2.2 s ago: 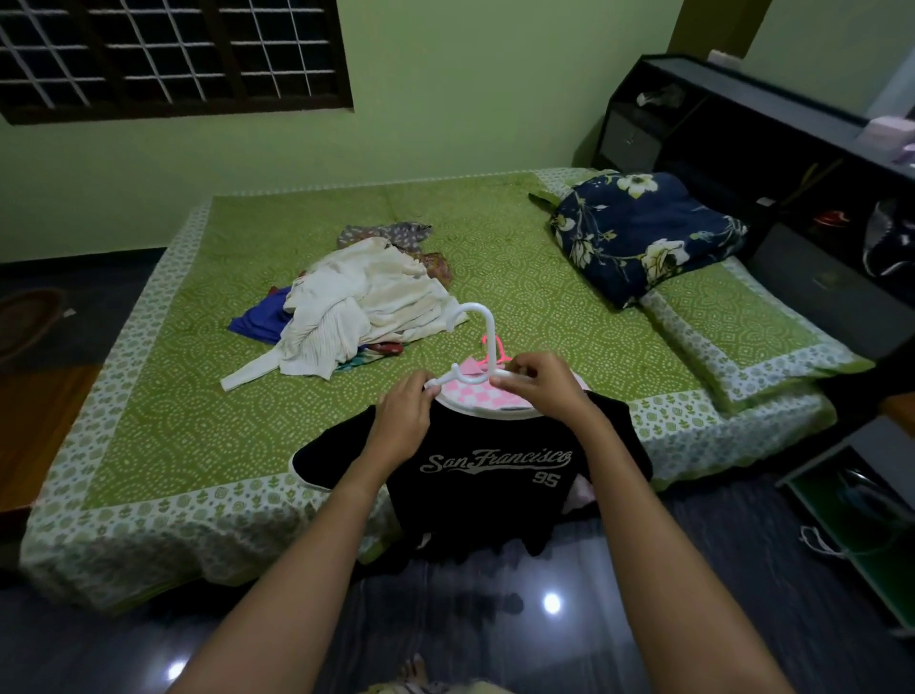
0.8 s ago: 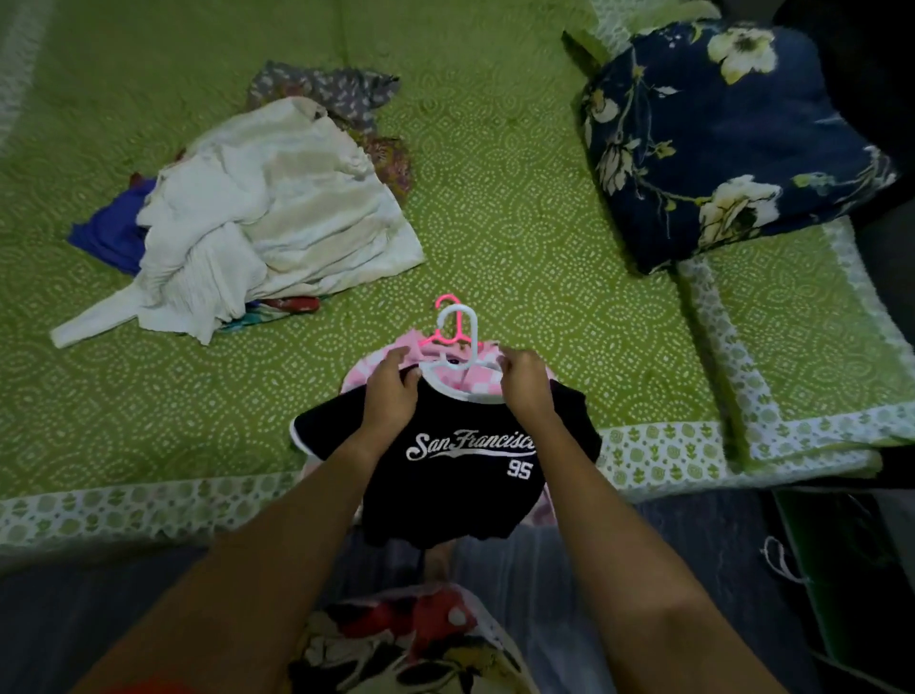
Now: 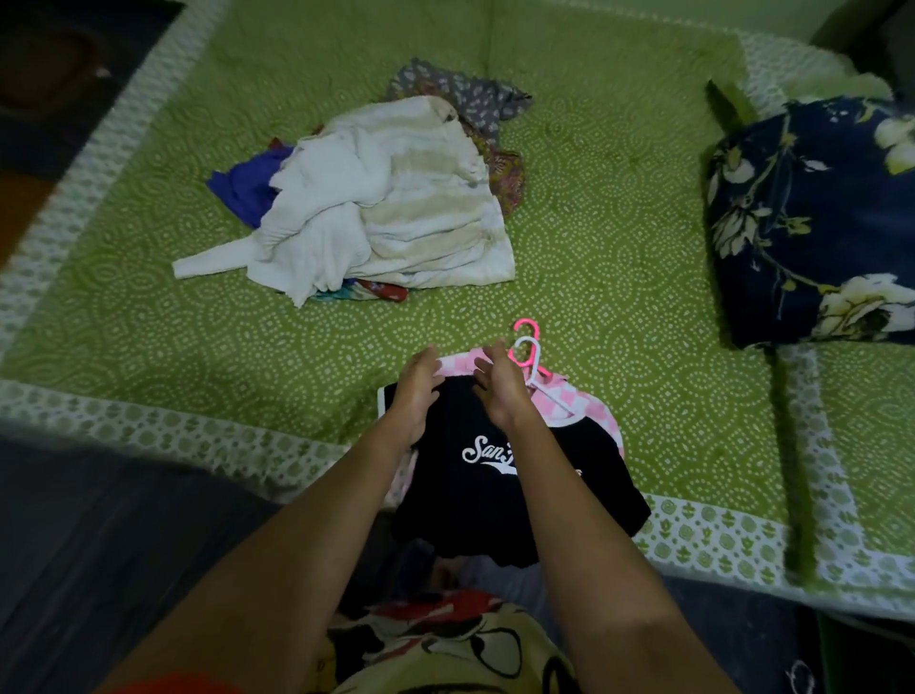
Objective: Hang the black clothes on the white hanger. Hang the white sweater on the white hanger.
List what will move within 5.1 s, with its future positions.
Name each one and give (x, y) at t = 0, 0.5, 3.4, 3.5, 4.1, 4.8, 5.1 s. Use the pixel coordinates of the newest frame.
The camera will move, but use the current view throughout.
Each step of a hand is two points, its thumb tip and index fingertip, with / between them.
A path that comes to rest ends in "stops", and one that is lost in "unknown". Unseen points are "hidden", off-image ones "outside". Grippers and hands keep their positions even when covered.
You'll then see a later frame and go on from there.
left hand: (422, 345)/(429, 352) (22, 319)/(71, 317) outside outside outside outside outside
right hand: (488, 336)/(472, 347) (125, 300)/(140, 318) outside outside outside outside outside

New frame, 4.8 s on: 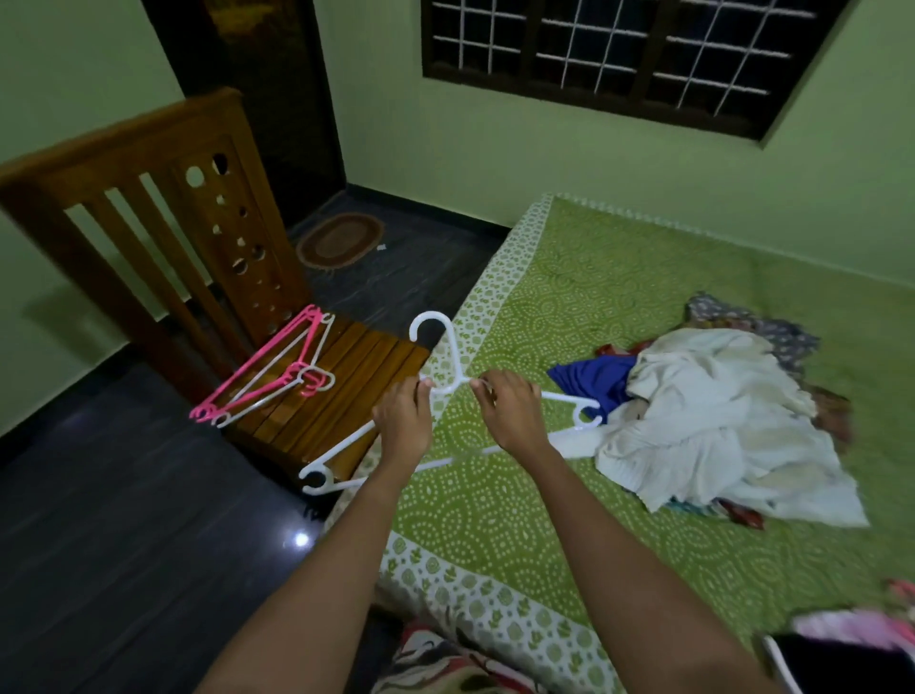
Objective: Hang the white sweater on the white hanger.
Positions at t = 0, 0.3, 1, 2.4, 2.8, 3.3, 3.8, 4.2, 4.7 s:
white plastic hanger: (455, 398) (534, 436) (642, 397) (626, 380) (668, 340) (707, 283) (726, 246) (722, 209) (688, 198)
white ribbed sweater: (672, 429) (672, 429) (672, 429) (663, 423) (685, 420) (631, 413) (633, 377) (678, 354) (738, 289)
left hand: (423, 382)/(430, 394) (503, 414)/(504, 429) (616, 378)/(613, 393) (609, 372)/(608, 386) (649, 341)/(656, 355) (683, 301)/(691, 293) (703, 260)/(704, 256) (711, 233)/(706, 233) (684, 236)/(695, 251)
right hand: (477, 383)/(482, 390) (556, 419)/(559, 425) (683, 386)/(690, 389) (698, 409)/(697, 405) (705, 350)/(721, 366) (696, 296)/(706, 299) (716, 316)/(713, 297) (783, 213)/(784, 213) (887, 124)/(889, 114)

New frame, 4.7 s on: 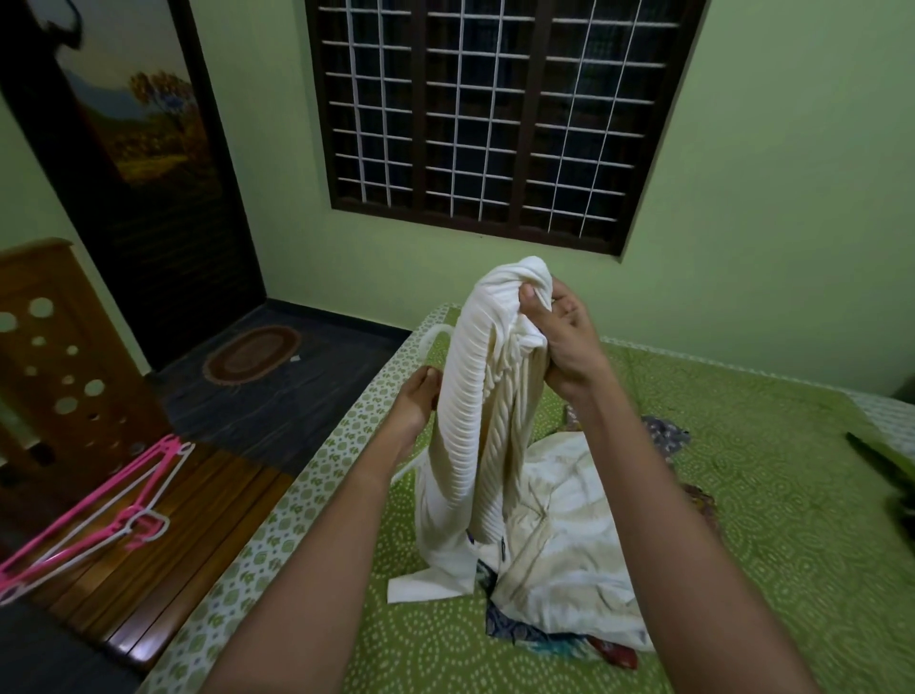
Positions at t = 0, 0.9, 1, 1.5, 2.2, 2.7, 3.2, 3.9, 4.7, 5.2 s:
white plastic hanger: (435, 338) (438, 353) (440, 350) (493, 355) (485, 363) (507, 373) (512, 377) (501, 374) (502, 380) (474, 391)
white ribbed sweater: (483, 422) (493, 454) (507, 475) (477, 494) (493, 512) (497, 532) (493, 533) (482, 546) (531, 536) (570, 498)
left hand: (437, 372)/(450, 385) (435, 387)/(405, 379) (438, 382)/(406, 373) (480, 392)/(451, 373) (474, 385)/(442, 379) (499, 424)/(511, 408) (501, 420)/(473, 400) (488, 405)/(459, 392) (483, 391)/(479, 386) (456, 401)/(460, 400)
right hand: (515, 290)/(509, 284) (549, 361)/(553, 363) (548, 428)/(560, 420) (516, 394)/(514, 370) (510, 383)/(504, 394) (510, 388)/(499, 391) (517, 412)/(508, 417) (517, 433)/(502, 430) (568, 416)/(575, 435) (630, 360)/(640, 378)

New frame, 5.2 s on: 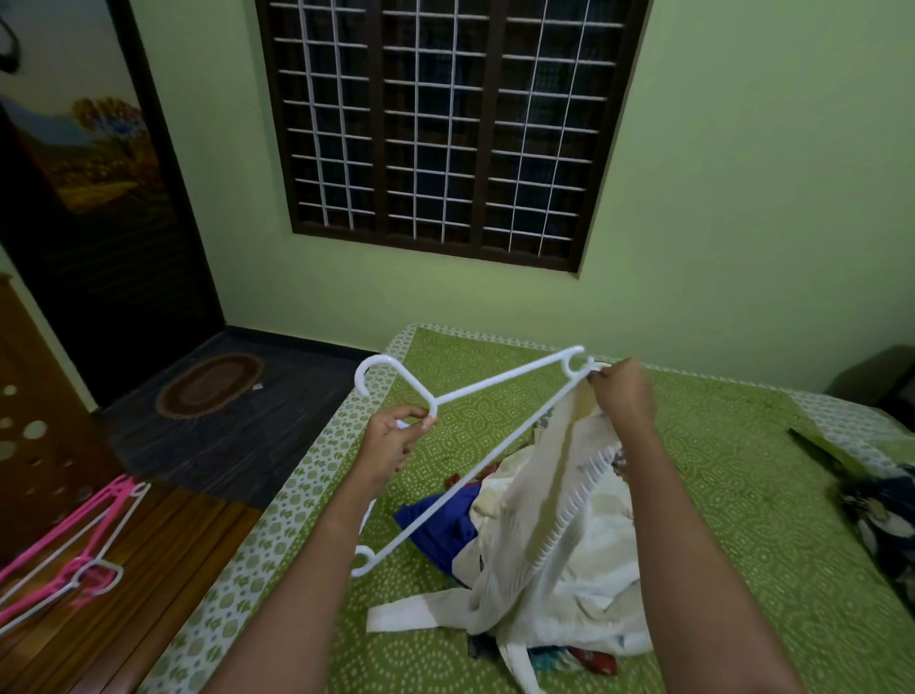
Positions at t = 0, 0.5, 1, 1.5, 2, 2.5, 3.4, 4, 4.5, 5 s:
white plastic hanger: (446, 409) (447, 418) (442, 410) (479, 391) (504, 394) (516, 395) (513, 413) (498, 365) (497, 381) (530, 396)
white ribbed sweater: (543, 508) (539, 505) (504, 508) (520, 521) (533, 531) (542, 536) (496, 528) (488, 486) (484, 491) (508, 542)
left hand: (429, 421)/(433, 420) (438, 429)/(443, 428) (431, 421)/(436, 415) (463, 409)/(446, 412) (477, 443)/(485, 453) (439, 517)/(437, 509) (466, 409)/(466, 397) (464, 361)/(453, 373) (481, 380)/(468, 405) (464, 388)/(467, 356)
right hand: (591, 371)/(602, 388) (512, 378)/(516, 382) (450, 403)/(463, 397) (480, 369)/(495, 387) (514, 373)/(524, 391) (528, 376)/(541, 398) (524, 392)/(533, 419) (548, 350)/(561, 375) (507, 358)/(506, 351) (487, 337)/(516, 366)

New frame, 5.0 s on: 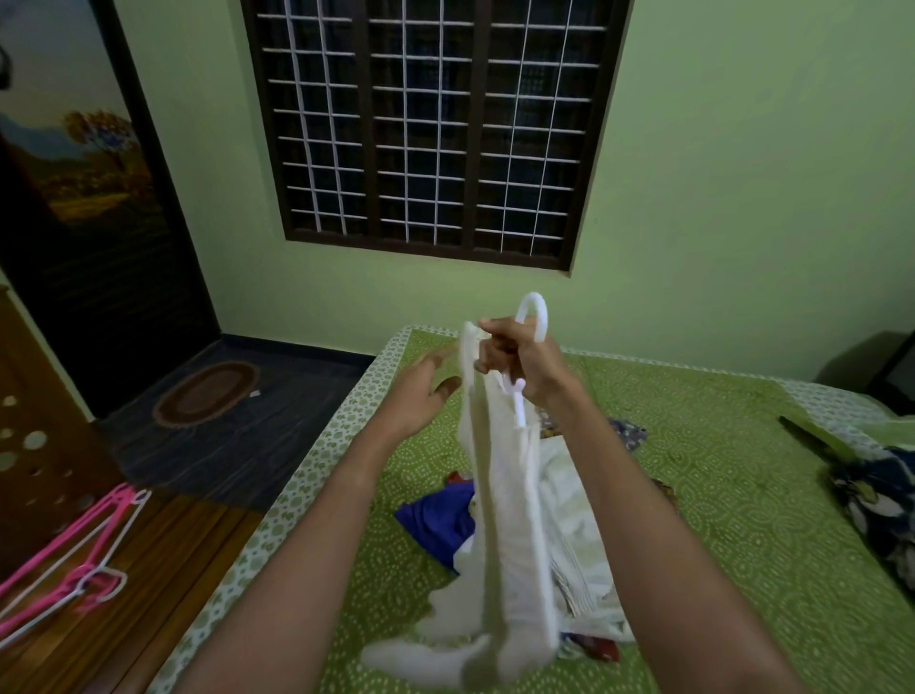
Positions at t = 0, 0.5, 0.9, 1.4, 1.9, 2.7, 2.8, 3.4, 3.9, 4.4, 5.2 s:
white plastic hanger: (520, 384) (472, 366) (451, 366) (431, 374) (432, 366) (427, 369) (423, 375) (427, 394) (438, 384) (475, 387) (512, 385)
white ribbed sweater: (503, 522) (483, 513) (437, 462) (440, 483) (434, 491) (432, 491) (425, 495) (423, 490) (439, 496) (473, 502) (492, 502)
left hand: (458, 381)/(460, 350) (415, 364)/(420, 360) (414, 374)/(407, 390) (406, 368)/(395, 388) (412, 361)/(397, 386) (402, 363)/(392, 379) (401, 369)/(391, 380) (405, 386)/(395, 397) (418, 378)/(405, 397) (423, 409)/(408, 380) (373, 430)/(360, 435)
right hand: (478, 329)/(506, 355) (505, 347)/(495, 344) (535, 391)/(528, 368) (548, 377)/(531, 373) (565, 392)/(555, 385) (595, 420)/(585, 424) (604, 417)/(588, 423) (546, 439)/(536, 440) (531, 404)/(513, 391) (489, 357)/(506, 391) (533, 353)/(541, 392)

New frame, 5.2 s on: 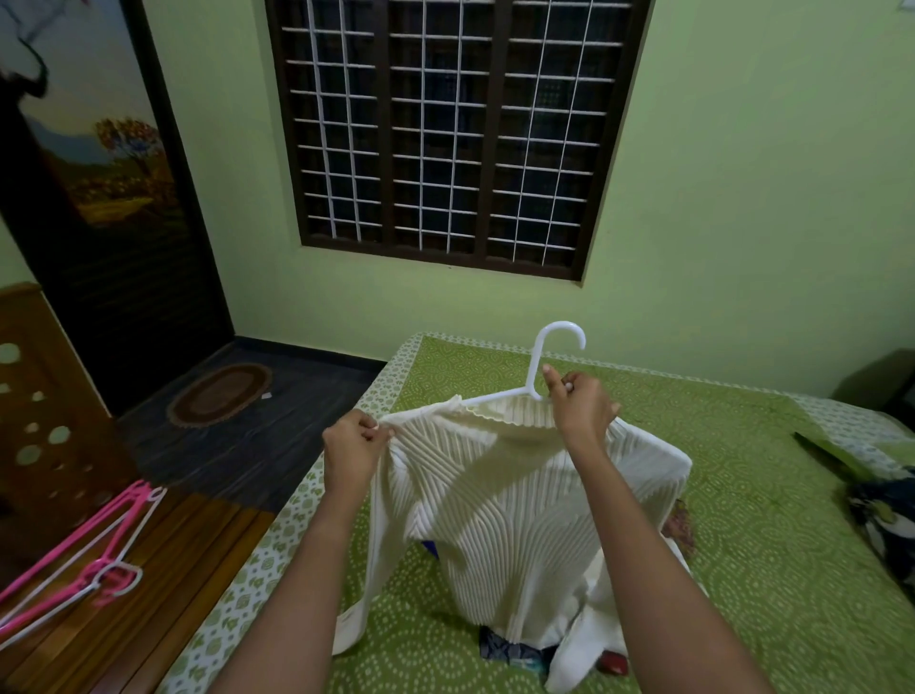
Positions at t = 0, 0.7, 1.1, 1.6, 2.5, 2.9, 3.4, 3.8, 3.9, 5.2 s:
white plastic hanger: (529, 392) (534, 402) (507, 416) (488, 416) outside outside hidden hidden hidden outside
white ribbed sweater: (508, 508) (509, 500) (501, 530) (489, 536) outside hidden hidden hidden hidden outside
left hand: (391, 433)/(379, 438) (368, 418)/(378, 417) (472, 427)/(465, 425) (446, 417)/(444, 423) outside unknown
right hand: (551, 361)/(558, 400) (557, 389)/(561, 406) (529, 394)/(541, 414) (525, 404)/(530, 415) outside unknown

